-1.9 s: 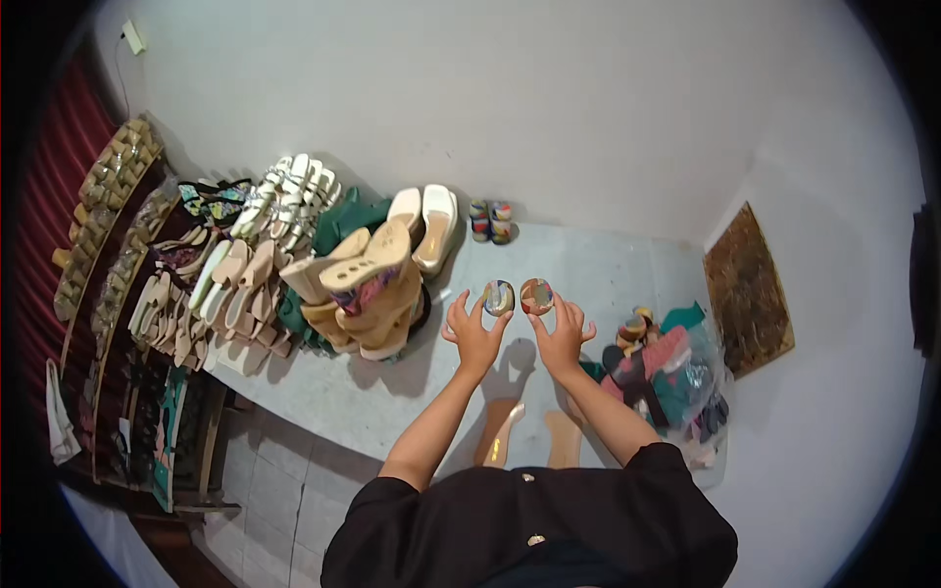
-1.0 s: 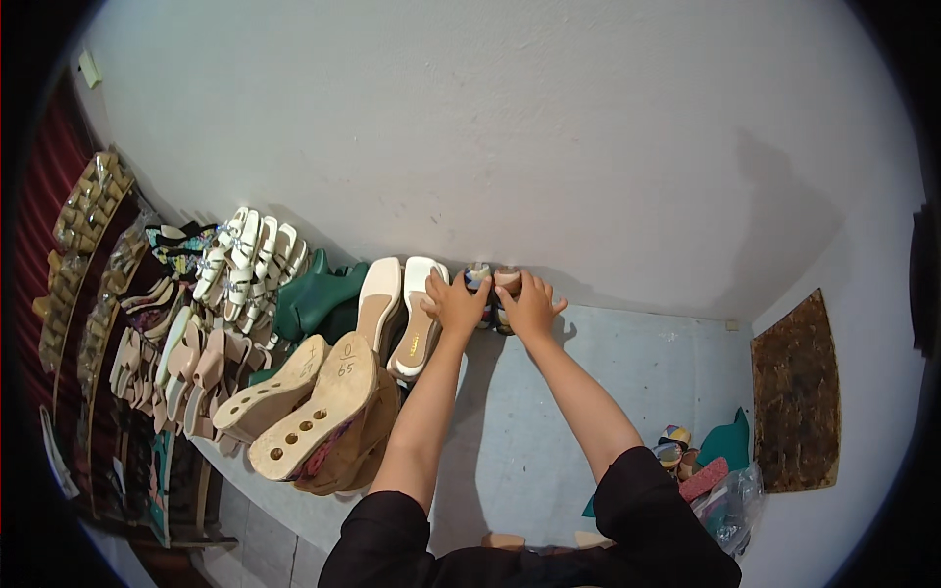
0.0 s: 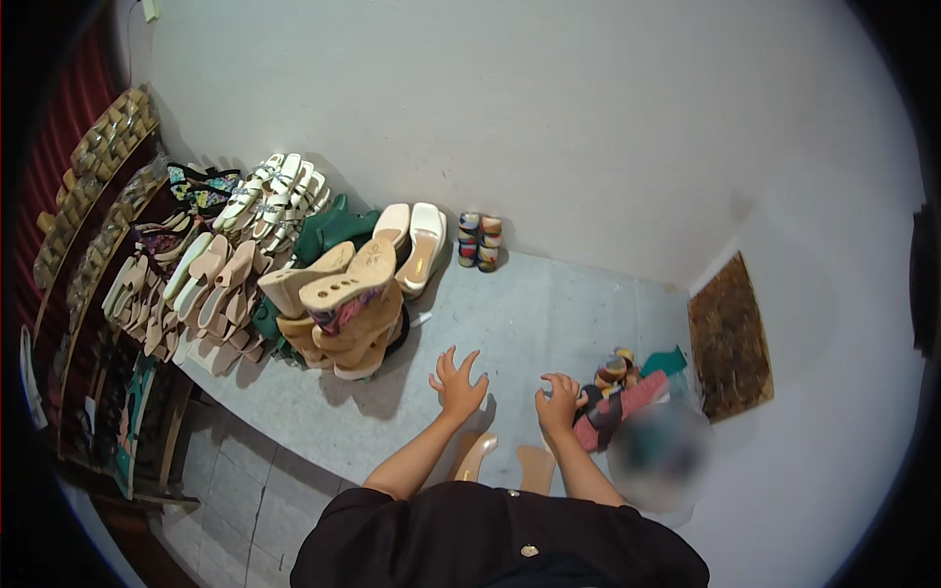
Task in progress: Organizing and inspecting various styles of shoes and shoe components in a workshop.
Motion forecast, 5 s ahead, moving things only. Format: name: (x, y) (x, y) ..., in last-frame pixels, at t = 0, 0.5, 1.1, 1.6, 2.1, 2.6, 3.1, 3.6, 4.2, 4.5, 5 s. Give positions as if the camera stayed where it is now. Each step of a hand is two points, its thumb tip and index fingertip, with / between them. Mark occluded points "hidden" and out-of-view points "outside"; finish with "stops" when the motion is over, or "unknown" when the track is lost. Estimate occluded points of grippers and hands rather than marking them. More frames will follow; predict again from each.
multicolored round heel: (609, 373) (609, 373) (620, 361) (573, 378) (528, 420) (531, 426) (532, 432) (499, 421) (504, 417) (503, 418) (478, 402)
multicolored round heel: hidden hidden hidden hidden (608, 377) (606, 377) (560, 424) (529, 428) (528, 423) (529, 424) (523, 412)
left hand: (485, 381)/(478, 356) (515, 421)/(516, 401) (501, 405)/(503, 386) (483, 406)/(482, 384) (502, 427)/(505, 410) (533, 445)/(527, 412) (527, 454)/(530, 399) (498, 443)/(492, 404) (506, 436)/(499, 402) (508, 437)/(491, 402) (486, 419)/(471, 394)
right hand: (540, 393)/(543, 381) (555, 440)/(557, 428) (605, 373)/(618, 353) (560, 387)/(580, 368) (517, 426)/(536, 413) (577, 401)/(595, 381) (555, 445)/(575, 405) (533, 434)/(551, 395) (516, 439)/(537, 413) (519, 439)/(540, 416) (518, 427)/(536, 407)

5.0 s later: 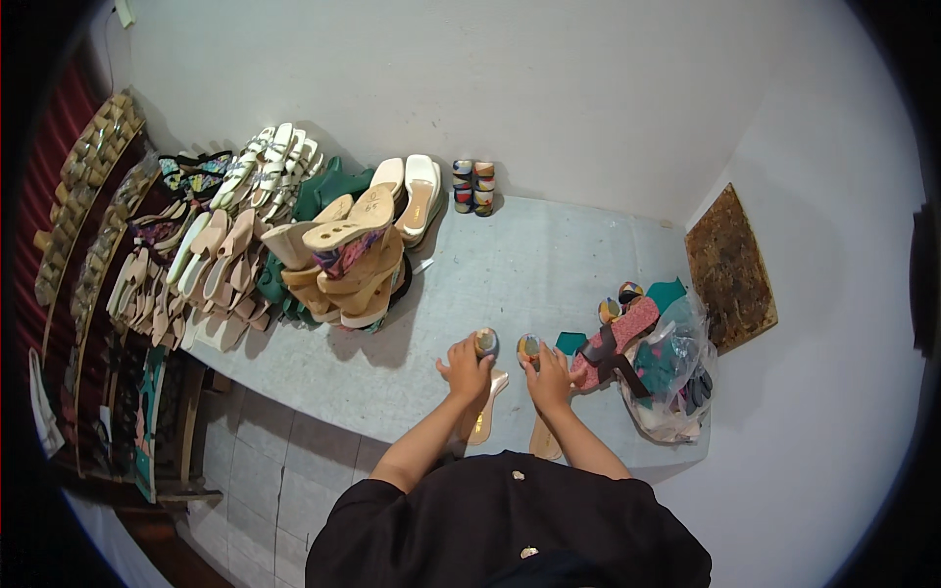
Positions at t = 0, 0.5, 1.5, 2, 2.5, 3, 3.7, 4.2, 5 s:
multicolored round heel: (484, 343) (463, 253) (457, 221) stops
multicolored round heel: (529, 348) (499, 257) (477, 224) stops
multicolored round heel: (595, 329) (595, 329) (595, 329) (595, 329) (595, 329) (587, 356) (583, 364) (584, 359) (557, 362)
multicolored round heel: hidden hidden hidden hidden (620, 331) (620, 331) (612, 323) (533, 350) (501, 360)
pink sandal with dark straps: (613, 344) (613, 344) (613, 344) (621, 332) (640, 343) (726, 282) (702, 317) stops
left hand: (493, 361)/(476, 337) (469, 274)/(452, 252) (487, 306)/(468, 283) (521, 368)/(519, 346) (540, 372)/(541, 357) (590, 363)/(594, 345) (610, 340)/(609, 315) (535, 354)/(526, 340) (499, 372)/(484, 337)
right hand: (525, 366)/(541, 345) (497, 279)/(511, 260) (506, 309)/(517, 288) (569, 370)/(573, 348) (606, 384)/(613, 367) (715, 361)/(727, 342) (655, 358)/(664, 339) (576, 382)/(583, 352) (557, 375)/(571, 349)

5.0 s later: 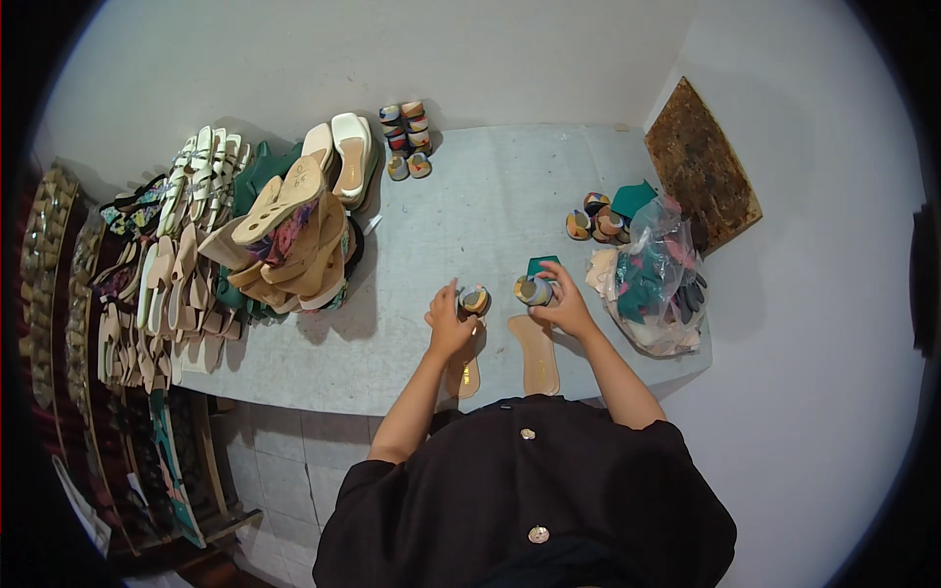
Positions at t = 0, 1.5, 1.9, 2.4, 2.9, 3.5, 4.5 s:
multicolored round heel: (532, 291) (515, 293) (515, 299) (490, 269) (430, 170) (409, 156) (409, 156)
multicolored round heel: (473, 301) (474, 297) (471, 299) (423, 263) (390, 167) stops
left hand: (475, 314)/(451, 281) (492, 312)/(460, 293) (492, 314)/(461, 296) (446, 282)/(421, 268) (413, 184)/(389, 178) (418, 187)/(386, 179) (448, 283)/(451, 273)
right hand: (534, 306)/(544, 274) (509, 315)/(529, 288) (508, 319)/(530, 293) (489, 290)/(510, 268) (435, 195)/(452, 171) (422, 186)/(448, 162) (576, 235)/(598, 212)

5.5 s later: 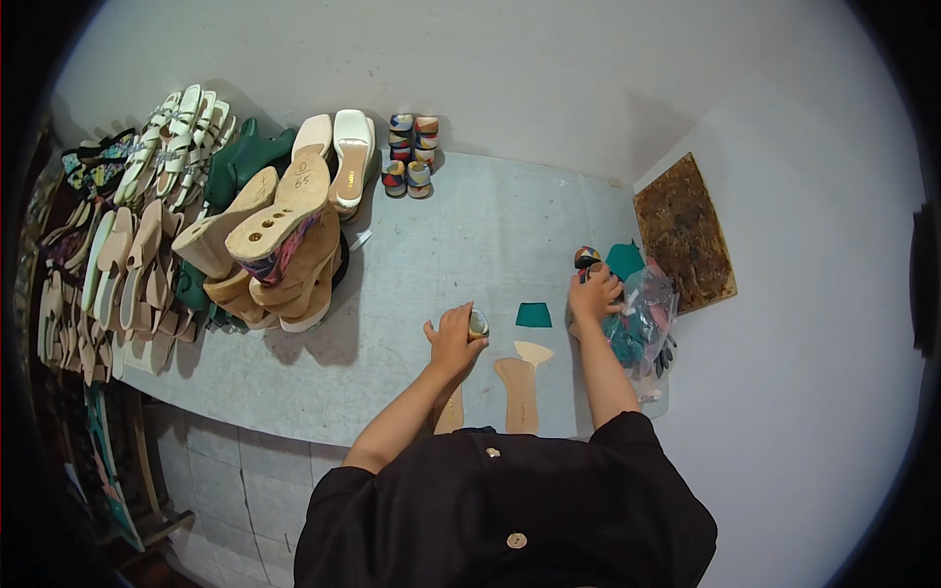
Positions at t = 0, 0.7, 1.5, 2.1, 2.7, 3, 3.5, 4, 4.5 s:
multicolored round heel: (476, 323) (423, 330) (423, 328) (398, 175) (398, 163) stops
multicolored round heel: (591, 273) (484, 308) (464, 322) (445, 188) (424, 161) stops
left hand: (486, 345)/(469, 305) (437, 352)/(415, 309) (435, 347)/(405, 327) (413, 201)/(390, 183) (409, 175)/(384, 166) (417, 195)/(386, 183) (443, 309)/(430, 285) (497, 333)/(493, 315) (534, 331)/(531, 313)
right hand: (578, 278)/(605, 269) (485, 321)/(504, 302) (459, 344)/(479, 318) (438, 211)/(462, 199) (415, 180)/(439, 168) (438, 212)/(460, 195) (515, 314)/(521, 300) (562, 344)/(567, 332) (611, 278)/(616, 258)

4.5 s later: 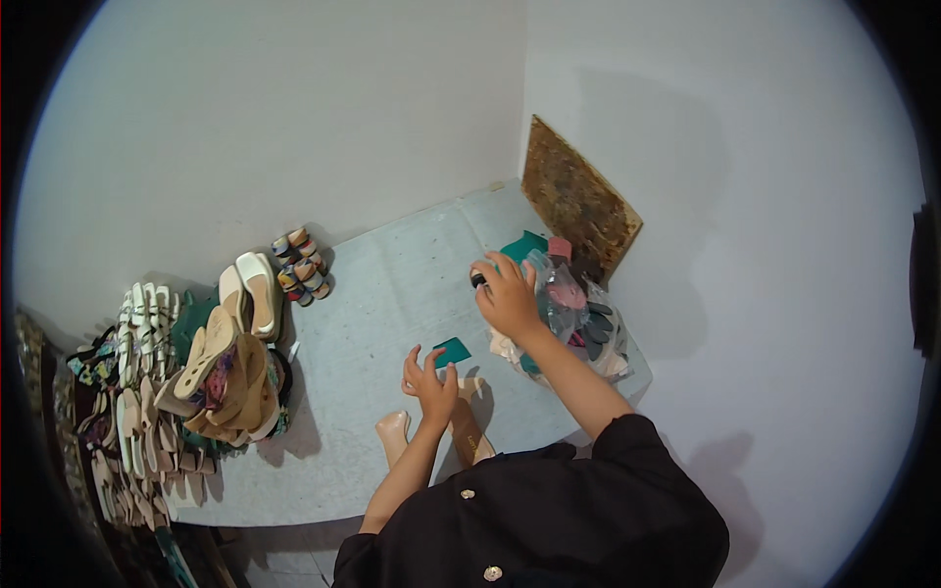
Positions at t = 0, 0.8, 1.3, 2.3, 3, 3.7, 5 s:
multicolored round heel: (495, 296) (495, 296) (496, 294) (406, 368) (403, 392) (403, 392) (298, 301)
multicolored round heel: (479, 279) (479, 279) (479, 279) (478, 289) (436, 381) (430, 380) hidden
clear plastic bag of scraps: (568, 315) (562, 331) (558, 333) (562, 323) stops
large teal material piece: (523, 248) (541, 238) (528, 253) stops
left hand: (452, 368)/(442, 354) (456, 345)/(448, 330) (495, 307)/(483, 272) (411, 388)/(406, 369) (419, 408)/(394, 389) (418, 404)/(395, 393) (315, 310)/(295, 310)
right hand: (485, 290)/(478, 269) (529, 295)/(539, 257) (516, 304)/(521, 271) (488, 306)/(480, 281) (444, 388)/(430, 372) (435, 397)/(436, 367) unknown

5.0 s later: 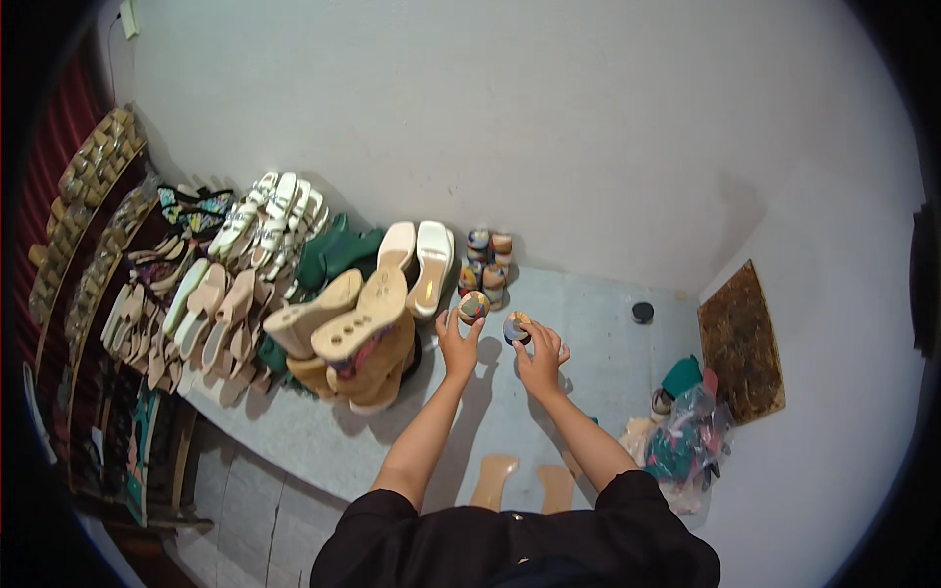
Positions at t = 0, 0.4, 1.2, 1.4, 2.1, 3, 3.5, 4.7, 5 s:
multicolored round heel: (473, 306) (470, 260) stops
multicolored round heel: (643, 312) (643, 312) (643, 312) (643, 312) (643, 312) (627, 326) (560, 410) (506, 447) (473, 441)
multicolored round heel: (662, 403) (662, 403) (662, 403) (662, 403) hidden hidden (663, 398) (579, 403) (529, 433)
left hand: (482, 322)/(458, 307) (480, 270)/(458, 264) (533, 372)/(517, 346) (562, 398)/(553, 371) (619, 365)/(621, 340) (621, 338)/(608, 314) (554, 425)/(541, 399) (513, 458)/(481, 427) (460, 427)/(466, 440)

